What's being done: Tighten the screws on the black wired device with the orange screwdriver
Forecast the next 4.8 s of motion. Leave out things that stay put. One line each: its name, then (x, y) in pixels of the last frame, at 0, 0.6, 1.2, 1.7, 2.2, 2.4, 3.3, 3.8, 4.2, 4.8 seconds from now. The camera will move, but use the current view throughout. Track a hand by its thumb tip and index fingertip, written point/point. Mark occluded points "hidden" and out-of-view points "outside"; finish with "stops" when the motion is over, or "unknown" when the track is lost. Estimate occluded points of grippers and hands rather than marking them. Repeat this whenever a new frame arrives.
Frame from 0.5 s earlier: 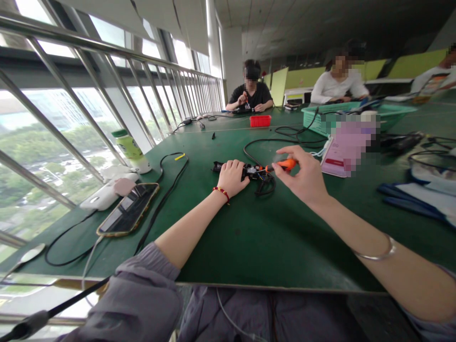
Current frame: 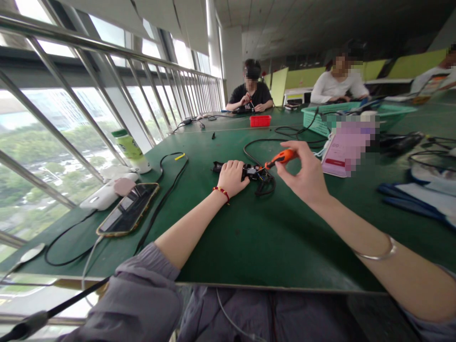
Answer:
orange and black screwdriver: (277, 160) (273, 173) (258, 191) (258, 191) (259, 188) (265, 179) (282, 171) stops
black wired device: (242, 171) (235, 173) (185, 166) (173, 165) (188, 156) (225, 165) (238, 172) stops
left hand: (246, 177)/(244, 169) (242, 178)/(232, 179) (196, 166)/(185, 166) (176, 168)/(172, 157) (194, 157)/(192, 150) (228, 169)/(226, 162) (205, 164)/(209, 160) (196, 172)/(200, 172) (236, 180)/(238, 184) (249, 181)/(252, 183)
right hand: (278, 165)/(279, 150) (268, 175)/(267, 172) (264, 203)/(256, 190) (264, 204)/(256, 191) (263, 196)/(257, 184) (265, 184)/(263, 178) (273, 169)/(277, 170) stops

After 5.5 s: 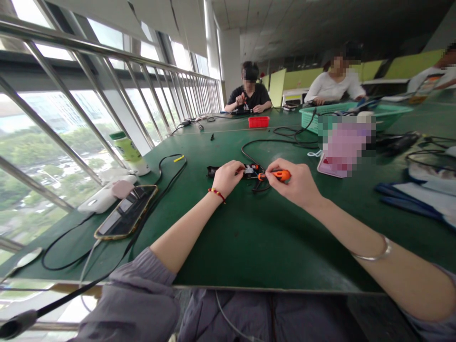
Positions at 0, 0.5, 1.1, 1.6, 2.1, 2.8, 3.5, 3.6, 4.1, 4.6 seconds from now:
left hand: (242, 172)/(245, 172) (244, 169)/(249, 169) (238, 171)/(238, 166) (236, 174)/(238, 167) (244, 186)/(247, 184) (251, 183)/(252, 185) (251, 172)/(251, 174) (250, 171)/(250, 174) (249, 172)/(248, 167) (234, 167)/(239, 159)
right hand: (268, 176)/(267, 177) (272, 170)/(272, 171) (274, 169)/(275, 170) (273, 170)/(274, 173) (270, 174)/(272, 175) (269, 175)/(270, 176) (268, 175)/(270, 176) (268, 175)/(270, 176) (271, 172)/(271, 171) (272, 170)/(273, 168)

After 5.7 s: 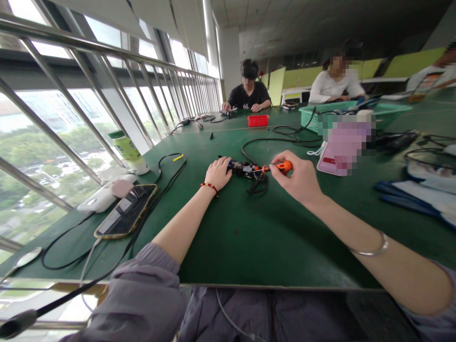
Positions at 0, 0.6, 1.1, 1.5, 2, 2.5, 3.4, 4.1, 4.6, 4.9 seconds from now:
right hand: (273, 168)/(273, 168) (272, 164)/(273, 168) (274, 170)/(274, 154) (273, 170)/(274, 153) (273, 169)/(273, 154) (273, 169)/(272, 154) (273, 169)/(272, 153) (269, 169)/(271, 161) (269, 169)/(272, 156) (268, 170)/(270, 164)

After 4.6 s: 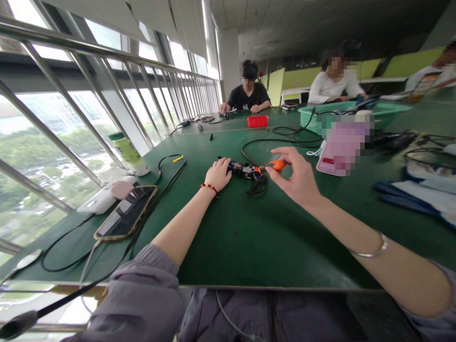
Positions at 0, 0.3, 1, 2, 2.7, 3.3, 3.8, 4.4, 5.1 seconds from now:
right hand: (268, 169)/(271, 157) (267, 171)/(269, 165) (269, 170)/(269, 162) (267, 172)/(267, 166) (267, 171)/(268, 164) (268, 171)/(268, 162) (269, 171)/(268, 158) (267, 172)/(268, 165) (270, 171)/(268, 159)

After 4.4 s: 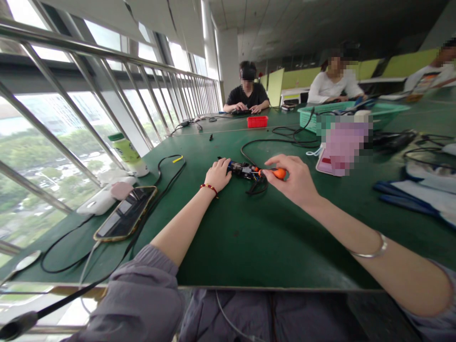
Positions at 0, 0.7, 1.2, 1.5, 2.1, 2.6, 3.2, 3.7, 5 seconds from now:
orange and black screwdriver: (270, 173) (268, 166) (271, 172) (269, 168) (271, 171) (270, 163) (271, 172) (270, 172) (269, 167)
right hand: (266, 172)/(267, 166) (270, 171)/(268, 159) (268, 172)/(267, 166) (269, 171)/(268, 160) (267, 171)/(268, 163) (271, 170)/(271, 152) (267, 172)/(267, 165) (267, 172)/(267, 165) (269, 172)/(268, 160)

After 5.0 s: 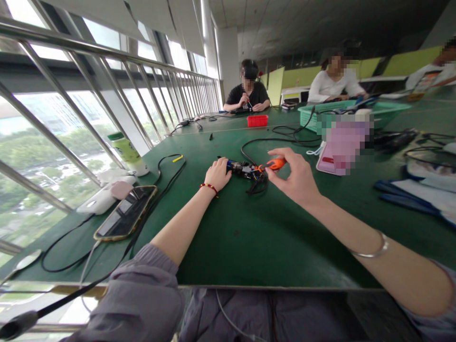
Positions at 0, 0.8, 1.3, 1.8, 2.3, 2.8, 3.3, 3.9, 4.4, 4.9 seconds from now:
orange and black screwdriver: (269, 166) (273, 168) (273, 161) (276, 169) (274, 168) (274, 164) (273, 163) (276, 169) stops
left hand: (230, 171)/(230, 161) (233, 171)/(231, 161) (233, 168)/(233, 163) (224, 169)/(233, 163) (223, 171)/(229, 158) (226, 169)/(228, 161) (223, 166)/(222, 160) (223, 165)/(221, 159) (227, 165)/(233, 164) (239, 174)/(243, 163)
right hand: (269, 171)/(268, 159) (269, 168)/(271, 160) (274, 166)/(274, 153) (271, 167)/(272, 161) (271, 168)/(272, 160) (271, 167)/(272, 157) (273, 167)/(273, 156) (271, 167)/(272, 163) (272, 165)/(273, 170) (272, 164)/(273, 170)

